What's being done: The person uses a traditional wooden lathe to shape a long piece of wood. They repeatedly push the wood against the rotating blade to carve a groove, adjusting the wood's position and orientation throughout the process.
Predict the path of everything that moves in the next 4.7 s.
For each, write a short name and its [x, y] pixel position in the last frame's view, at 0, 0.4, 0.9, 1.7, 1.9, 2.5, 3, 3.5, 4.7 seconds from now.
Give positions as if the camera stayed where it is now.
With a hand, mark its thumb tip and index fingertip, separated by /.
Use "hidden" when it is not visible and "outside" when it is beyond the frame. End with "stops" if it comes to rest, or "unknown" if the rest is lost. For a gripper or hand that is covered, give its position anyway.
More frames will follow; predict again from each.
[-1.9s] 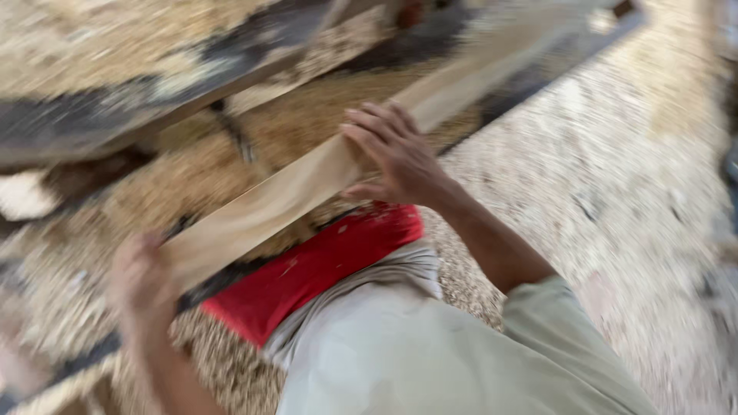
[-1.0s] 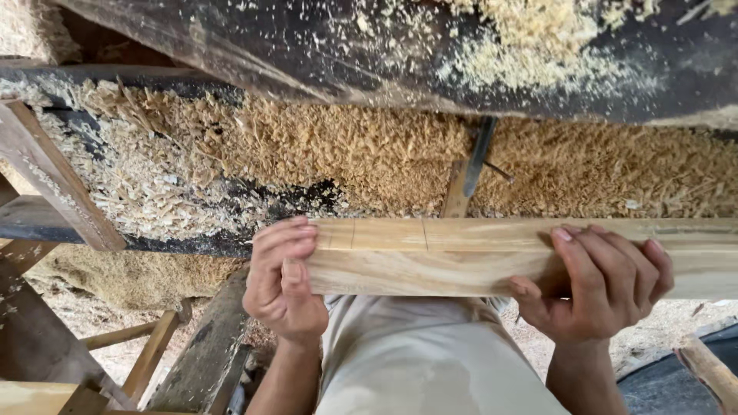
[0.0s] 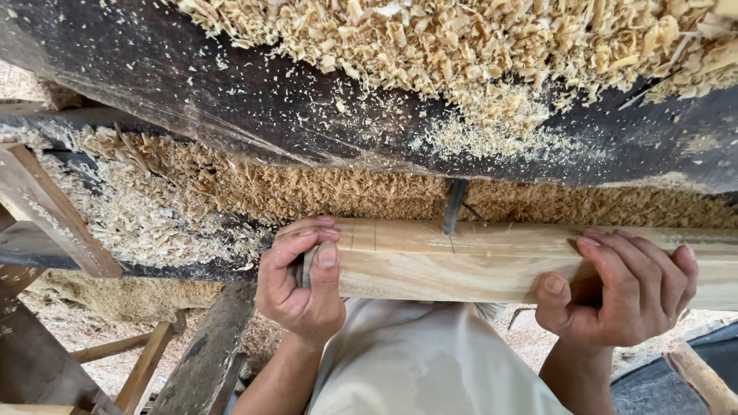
pale wooden beam with mortise slots: [513, 263] [530, 261] [541, 260] [561, 267] [555, 317] [523, 264] [533, 262] [540, 246] [536, 265]
left hand: [329, 249]/[313, 238] [330, 244]/[317, 233] [330, 237]/[316, 227] [338, 267]/[330, 242] [342, 275]/[337, 266] [325, 256]/[320, 248] [330, 251]/[325, 241] [333, 242]/[325, 230] [341, 248]/[331, 241]
right hand: [562, 270]/[583, 248] [571, 270]/[588, 243] [576, 266]/[593, 239] [595, 261]/[605, 240] [589, 277]/[591, 262] [590, 269]/[589, 250] [602, 268]/[598, 247] [609, 259]/[608, 237] [611, 268]/[609, 250]

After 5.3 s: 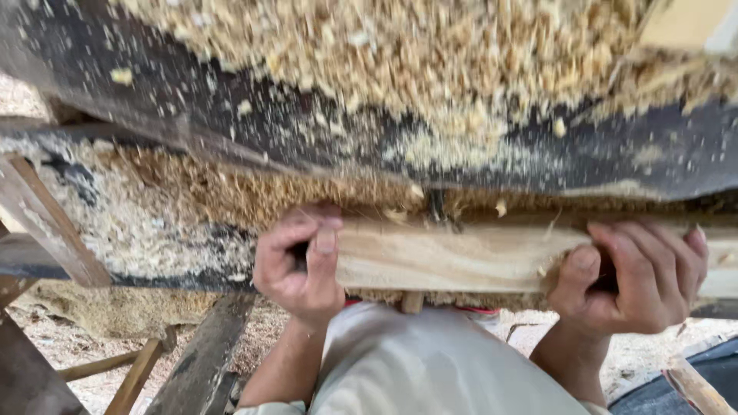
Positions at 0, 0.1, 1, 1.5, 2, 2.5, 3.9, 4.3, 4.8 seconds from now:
pale wooden beam with mortise slots: [513, 256] [515, 256] [512, 257] [513, 277] [523, 266] [518, 255] [522, 271] [526, 264] [522, 302]
left hand: [323, 235]/[313, 229] [325, 239]/[313, 233] [335, 248]/[322, 243] [332, 254]/[320, 248] [346, 254]/[337, 252] [345, 246]/[334, 240] [362, 260]/[348, 256] [359, 250]/[347, 246] [361, 265]/[350, 263]
right hand: [595, 250]/[593, 233] [590, 256]/[590, 236] [593, 263]/[594, 239] [597, 262]/[598, 240] [594, 264]/[593, 244] [602, 260]/[602, 244] [598, 274]/[601, 258] [608, 272]/[609, 257] [534, 276]/[539, 257]

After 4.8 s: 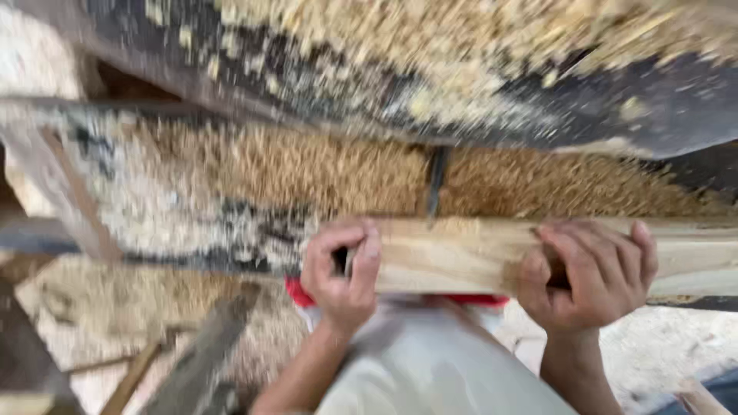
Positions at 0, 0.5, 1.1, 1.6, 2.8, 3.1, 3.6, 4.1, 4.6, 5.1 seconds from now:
pale wooden beam with mortise slots: [525, 256] [509, 225] [515, 209] [520, 238] [522, 229] [531, 233] [542, 258] [528, 249] [508, 226] [514, 248]
left hand: [369, 221]/[359, 216] [367, 212]/[354, 209] [371, 196]/[358, 192] [377, 229]/[367, 228] [377, 217]/[365, 211] [388, 226]/[383, 217] [392, 221]/[387, 210] [381, 220]/[378, 210] [361, 227]/[356, 216] [359, 217]/[354, 205]
right hand: [537, 234]/[543, 221] [554, 228]/[549, 217] [558, 221]/[558, 208] [554, 239]/[554, 225] [565, 231]/[569, 217] [560, 225]/[563, 216] [569, 221]/[565, 216] [566, 217]/[563, 212] [542, 231]/[542, 223] [541, 209]/[545, 204]

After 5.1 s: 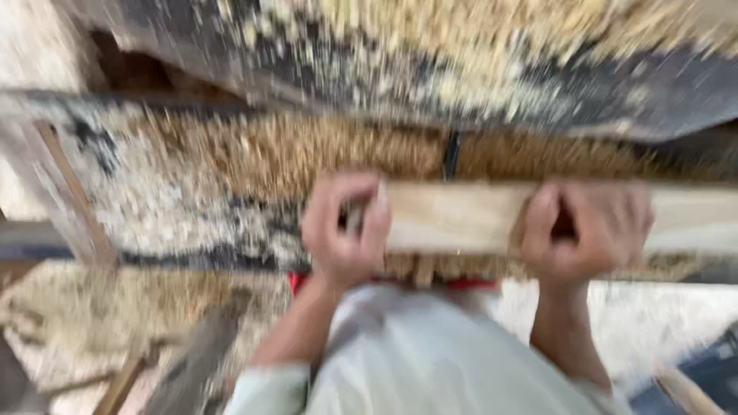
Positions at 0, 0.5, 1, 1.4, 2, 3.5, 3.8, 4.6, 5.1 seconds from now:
pale wooden beam with mortise slots: [530, 218] [540, 228] [535, 210] [540, 218] [520, 220] [492, 208] [508, 204] [554, 200] [545, 207]
left hand: [376, 193]/[372, 180] [373, 201]/[369, 188] [355, 212]/[350, 203] [365, 202]/[358, 194] [371, 211]/[362, 198] [403, 202]/[391, 178] [435, 248]/[411, 170] [409, 254]/[393, 187] [399, 234]/[397, 177]
right hand: [553, 182]/[554, 178] [551, 186]/[545, 186] [544, 212]/[541, 209] [539, 192]/[534, 194] [549, 201]/[545, 207] [521, 200]/[567, 151] [543, 227]/[596, 153] [507, 234]/[563, 185] [516, 242]/[566, 192]

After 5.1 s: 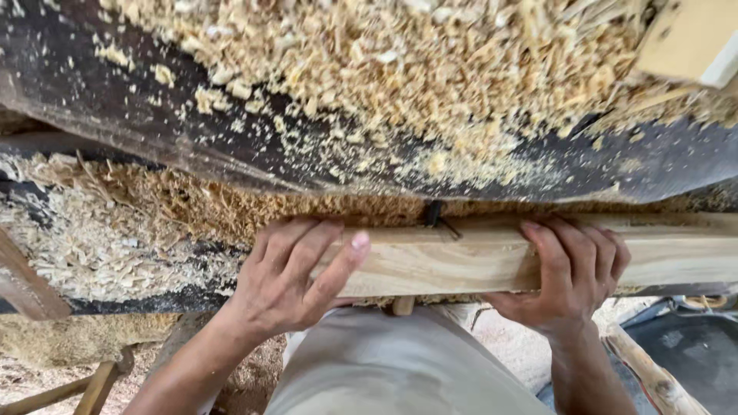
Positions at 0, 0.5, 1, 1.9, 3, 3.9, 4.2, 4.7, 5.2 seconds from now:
pale wooden beam with mortise slots: [507, 258] [492, 239] [489, 287] outside hidden hidden hidden hidden hidden
left hand: [359, 283]/[351, 237] [388, 279]/[373, 224] [369, 281]/[335, 212] outside outside/[41, 199] outside outside outside outside/[124, 365]
right hand: [479, 284]/[531, 233] [492, 259]/[541, 208] [482, 254]/[525, 195] [562, 280]/[592, 200] unknown

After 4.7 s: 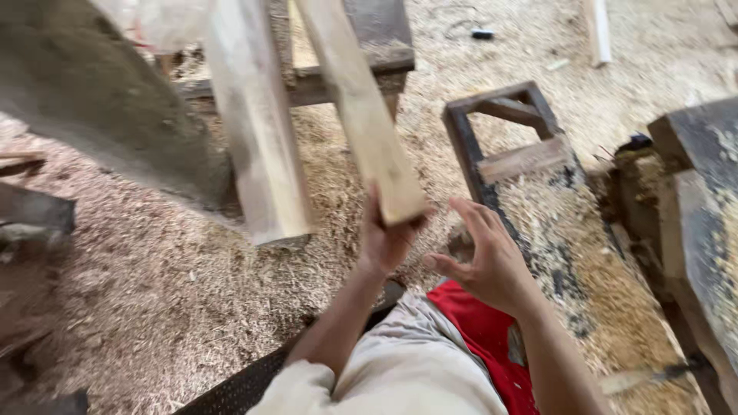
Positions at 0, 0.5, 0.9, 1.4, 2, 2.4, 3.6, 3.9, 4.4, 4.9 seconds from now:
long tan wooden beam with a knot: [357, 98] [402, 116] [481, 176] [471, 200] [458, 258] [466, 327] [504, 306] [526, 328] [530, 334] [506, 336]
left hand: [365, 186]/[404, 173] [453, 246]/[461, 240] [474, 239]/[486, 262] [404, 123]/[443, 108] [415, 198]/[457, 200] [445, 230]/[481, 236] [485, 200]/[472, 216] [544, 307]/[551, 273] [557, 385]/[586, 336] [557, 373]/[574, 328]
right hand: [432, 264]/[457, 203] [436, 276]/[465, 213] [534, 357]/[555, 315] [563, 376]/[573, 366] outside outside outside outside outside outside

